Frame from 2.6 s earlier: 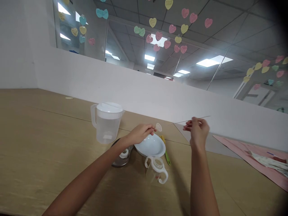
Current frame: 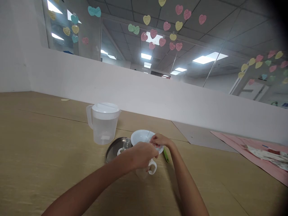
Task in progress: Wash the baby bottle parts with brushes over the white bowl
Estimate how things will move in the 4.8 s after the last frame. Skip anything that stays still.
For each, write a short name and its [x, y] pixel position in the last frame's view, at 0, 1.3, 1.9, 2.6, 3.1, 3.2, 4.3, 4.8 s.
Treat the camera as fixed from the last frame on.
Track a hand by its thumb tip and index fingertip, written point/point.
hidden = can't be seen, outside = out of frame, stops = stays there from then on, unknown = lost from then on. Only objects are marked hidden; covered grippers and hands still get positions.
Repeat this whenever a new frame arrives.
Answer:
clear silicone nipple: hidden [147, 144] [148, 129] [149, 125] [148, 126] [148, 125] [147, 126] [149, 123]
white screw collar ring: [121, 152] [124, 146] [147, 128] [149, 124] [148, 125] [149, 124] [148, 124] [150, 122]
left hand: [149, 160]/[154, 161] [124, 143]/[127, 144] [147, 122]/[150, 123] [151, 121]/[150, 121] [150, 120]/[149, 123] [150, 120]/[149, 122] [148, 121]/[149, 119] [151, 118]/[149, 114]
right hand: [153, 143]/[153, 145] [148, 147]/[147, 146] [148, 128]/[147, 125] [151, 121]/[149, 122] [150, 122]/[150, 124] [150, 122]/[150, 123] [148, 122]/[148, 123] [152, 119]/[150, 119]

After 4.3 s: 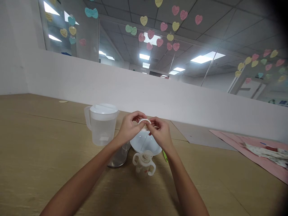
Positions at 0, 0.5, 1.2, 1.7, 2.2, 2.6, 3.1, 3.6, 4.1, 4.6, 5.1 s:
clear silicone nipple: [145, 126] [147, 123] [146, 124] [145, 126] [149, 121] [146, 124] [144, 126] [145, 123] [144, 126] hidden hidden
right hand: [146, 122]/[146, 123] [149, 119]/[148, 119] [148, 121]/[146, 119] [147, 123]/[148, 126] [151, 119]/[149, 117] [149, 120]/[148, 120] [147, 123]/[146, 124] [148, 120]/[148, 119] [147, 122]/[148, 124] [148, 121]/[147, 120] [147, 123]/[147, 119]

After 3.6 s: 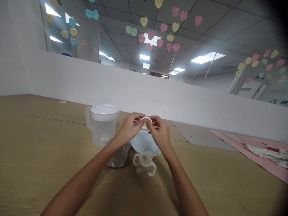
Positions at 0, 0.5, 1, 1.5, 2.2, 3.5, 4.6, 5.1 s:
right hand: [149, 121]/[148, 119] [147, 123]/[148, 124] [148, 122]/[147, 120] [147, 123]/[148, 119] [149, 124]/[149, 121] [155, 117]/[150, 118] [150, 122]/[149, 119] [152, 122]/[153, 121]

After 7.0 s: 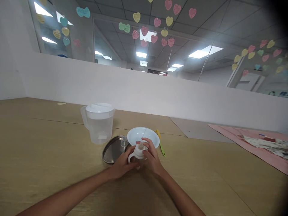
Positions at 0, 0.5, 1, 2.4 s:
right hand: [143, 151]/[143, 140] [145, 152]/[146, 141] [140, 153]/[144, 148] [140, 151]/[144, 146]

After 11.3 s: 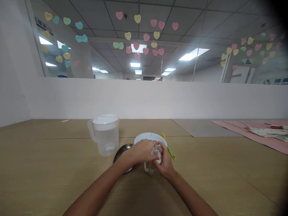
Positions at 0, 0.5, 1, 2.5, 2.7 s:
clear plastic bottle cap: [156, 151] [156, 152] [157, 151] [157, 154] [153, 138]
left hand: [158, 157]/[159, 150] [158, 158]/[159, 150] [159, 158]/[158, 150] [158, 160]/[162, 153] [158, 145]/[157, 133]

